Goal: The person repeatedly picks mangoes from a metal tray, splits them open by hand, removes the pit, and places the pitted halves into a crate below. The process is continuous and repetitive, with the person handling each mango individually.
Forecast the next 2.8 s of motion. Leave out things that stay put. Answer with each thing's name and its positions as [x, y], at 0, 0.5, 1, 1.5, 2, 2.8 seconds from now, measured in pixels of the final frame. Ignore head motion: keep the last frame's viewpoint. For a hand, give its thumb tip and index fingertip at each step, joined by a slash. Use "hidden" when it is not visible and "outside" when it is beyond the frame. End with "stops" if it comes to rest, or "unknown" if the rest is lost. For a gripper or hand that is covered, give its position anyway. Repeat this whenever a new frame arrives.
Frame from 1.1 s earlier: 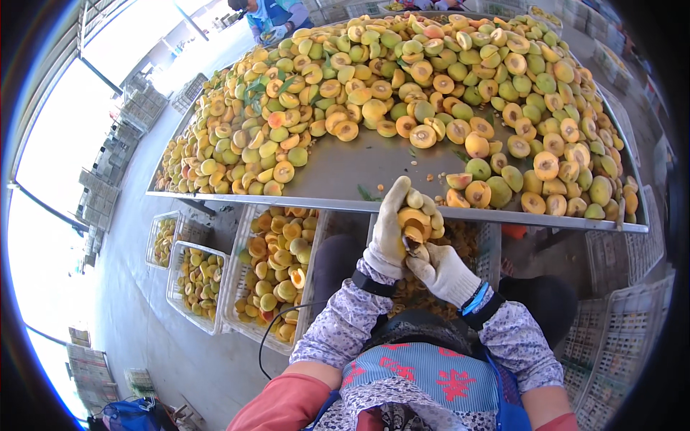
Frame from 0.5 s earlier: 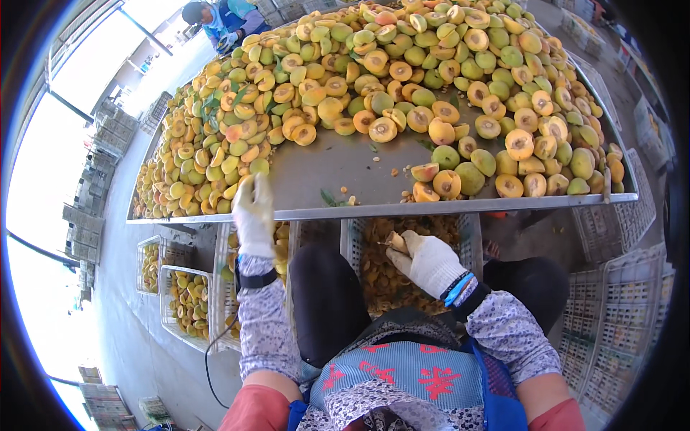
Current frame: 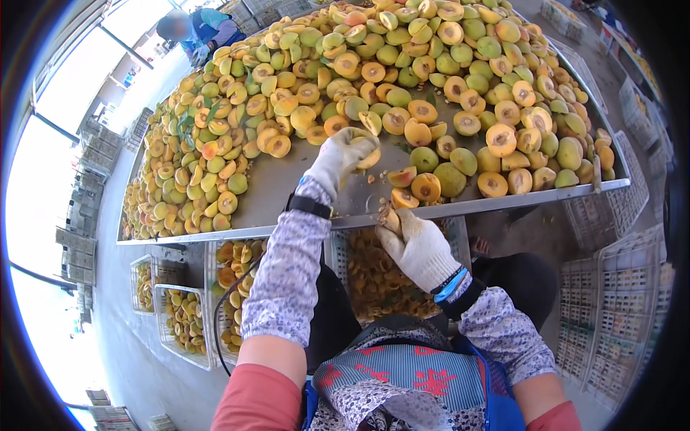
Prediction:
yellow fruit half: [367, 154] [355, 203] [358, 211] [371, 227] [348, 225] hidden
small pitting knife: [389, 219] [372, 217] [370, 226] [373, 244] [366, 257] [368, 262]
left hand: [376, 138]/[370, 140] [322, 176]/[356, 175] [335, 178]/[367, 191] [369, 183]/[380, 221] [320, 180]/[334, 203] [299, 138]/[284, 130]
right hand: [380, 230]/[394, 221] [363, 233]/[365, 228] [368, 242]/[367, 238] [365, 247]/[376, 276] [361, 271]/[375, 278] [366, 274]/[383, 265]

